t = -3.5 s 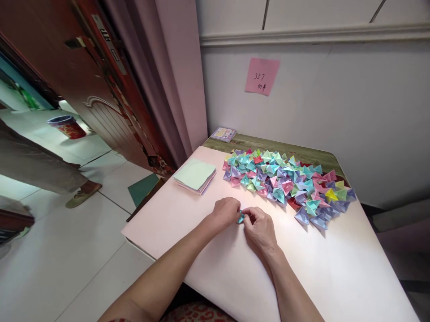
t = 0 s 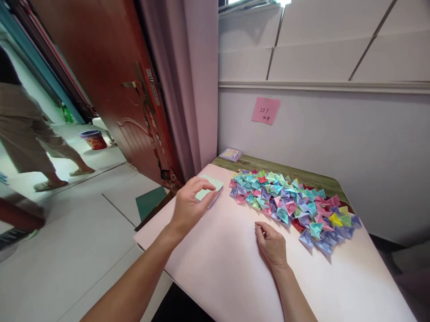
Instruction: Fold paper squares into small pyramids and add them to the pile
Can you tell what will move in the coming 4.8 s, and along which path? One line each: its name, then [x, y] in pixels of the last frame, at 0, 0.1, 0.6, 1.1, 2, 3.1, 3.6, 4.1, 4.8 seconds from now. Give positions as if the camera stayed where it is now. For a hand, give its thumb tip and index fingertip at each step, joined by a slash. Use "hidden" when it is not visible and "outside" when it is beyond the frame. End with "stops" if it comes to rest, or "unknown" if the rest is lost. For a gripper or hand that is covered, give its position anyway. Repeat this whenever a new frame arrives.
pale green paper square: [210, 185] [210, 185] [203, 185] [202, 183] [262, 220] [252, 213] [250, 220] [251, 211] [256, 219]
left hand: [210, 194]/[211, 192] [208, 201]/[207, 200] [204, 201]/[206, 204] [203, 191]/[199, 192] [251, 230]/[253, 210] [253, 216]/[251, 216] [251, 222]/[249, 219] [258, 218]/[257, 218] [256, 224]/[252, 228]
right hand: [259, 227]/[256, 224] [259, 227]/[256, 224] [257, 227]/[255, 224] [257, 227]/[255, 224] [272, 223]/[271, 208] [263, 220]/[262, 216] [262, 235]/[261, 228] [263, 222]/[265, 228] [261, 223]/[260, 224]

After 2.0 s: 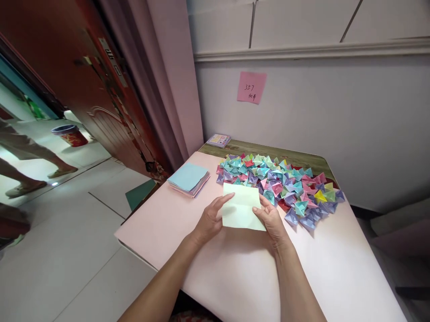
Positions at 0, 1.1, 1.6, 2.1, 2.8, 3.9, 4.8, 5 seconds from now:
pale green paper square: [242, 207] [231, 199] [229, 208] [229, 198] [234, 206] [234, 210] [234, 204] [232, 205]
left hand: [231, 217]/[233, 196] [234, 203]/[233, 203] [232, 209]/[231, 206] [237, 205]/[238, 204] [237, 211]/[233, 215] [231, 206]/[232, 205] [234, 209]/[234, 207] [234, 210]/[233, 209]
right hand: [254, 208]/[254, 193] [245, 206]/[245, 202] [244, 220]/[244, 213] [244, 208]/[247, 213] [242, 209]/[243, 210] [243, 218]/[245, 210] [242, 209]/[249, 203] [244, 209]/[248, 202]

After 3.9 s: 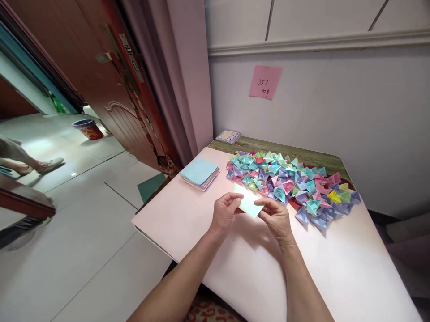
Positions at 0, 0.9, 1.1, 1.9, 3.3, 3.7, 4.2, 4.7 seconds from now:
pale green paper square: [248, 202] [248, 196] [246, 196] [252, 217] [254, 222] [250, 216] [247, 206] [245, 202]
left hand: [244, 198]/[244, 198] [246, 202]/[246, 200] [246, 202]/[244, 202] [251, 216]/[254, 213] [251, 228]/[247, 223] [249, 222]/[247, 226] [249, 209]/[250, 210] [246, 204]/[247, 202]
right hand: [255, 211]/[256, 203] [254, 202]/[260, 197] [256, 202]/[259, 197] [256, 205]/[252, 208] [245, 225]/[244, 212] [255, 213]/[249, 206] [252, 206]/[255, 212] [252, 209]/[253, 201]

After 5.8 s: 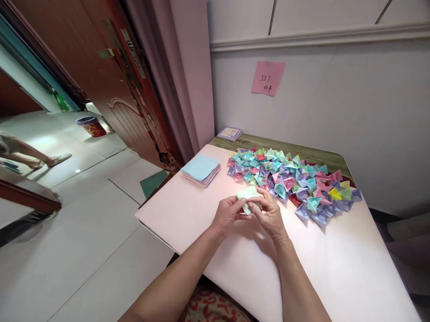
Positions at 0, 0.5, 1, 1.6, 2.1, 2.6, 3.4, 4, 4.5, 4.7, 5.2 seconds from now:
pale green paper square: [247, 196] [247, 203] [245, 211] [249, 206] [247, 204] [249, 205] [243, 207] [244, 207] [241, 206] stops
left hand: [246, 198]/[250, 199] [249, 206]/[243, 189] [247, 208]/[241, 212] [250, 205]/[246, 209] [246, 203]/[242, 208] [247, 202]/[244, 206] [242, 201]/[243, 203] [243, 204]/[245, 201] [238, 198]/[239, 199] [237, 196]/[238, 197] [239, 196]/[238, 195]
right hand: [251, 205]/[247, 202] [251, 205]/[250, 202] [247, 205]/[248, 208] [251, 204]/[252, 208] [255, 200]/[252, 201] [251, 201]/[253, 206] [253, 205]/[251, 194] [250, 203]/[248, 195] [246, 211]/[244, 198] [247, 206]/[249, 191] [242, 205]/[252, 189]

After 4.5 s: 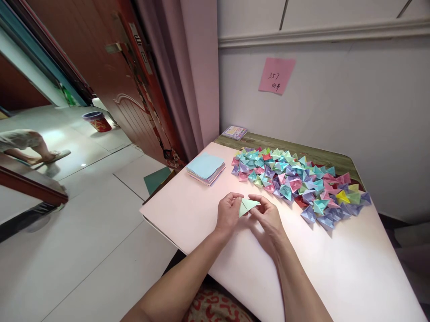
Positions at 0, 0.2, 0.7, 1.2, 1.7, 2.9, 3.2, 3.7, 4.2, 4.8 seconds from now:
left hand: [244, 198]/[245, 199] [243, 196]/[243, 197] [245, 196]/[243, 194] [244, 198]/[244, 199] [248, 203]/[243, 194] [242, 197]/[243, 200] [245, 198]/[245, 203] [246, 199]/[243, 197] [246, 192]/[247, 197] [248, 194]/[246, 190]
right hand: [251, 210]/[249, 197] [252, 206]/[255, 191] [248, 205]/[258, 188] [254, 208]/[246, 201] [258, 207]/[251, 197] [256, 207]/[254, 194] [247, 206]/[247, 211] [254, 207]/[251, 200] [255, 199]/[255, 199] [253, 195]/[256, 195]

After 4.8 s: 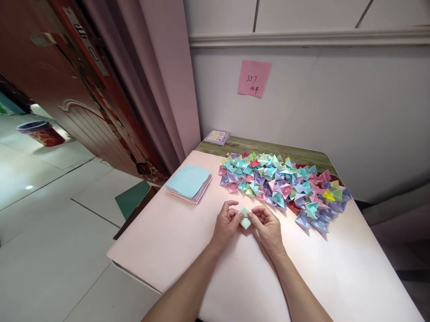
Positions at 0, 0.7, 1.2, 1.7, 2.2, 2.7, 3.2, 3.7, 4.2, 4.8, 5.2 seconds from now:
left hand: [244, 214]/[241, 208] [246, 220]/[244, 210] [245, 216]/[246, 211] [243, 214]/[245, 217] [245, 217]/[247, 220] [243, 215]/[245, 217] [244, 217]/[246, 217] [244, 218]/[247, 216] [246, 220]/[251, 216] [246, 222]/[245, 210] [245, 223]/[246, 216]
right hand: [250, 214]/[252, 212] [248, 220]/[248, 210] [250, 216]/[249, 213] [248, 217]/[247, 220] [252, 214]/[249, 218] [250, 216]/[247, 220] [251, 221]/[246, 223] [252, 217]/[247, 218] stops

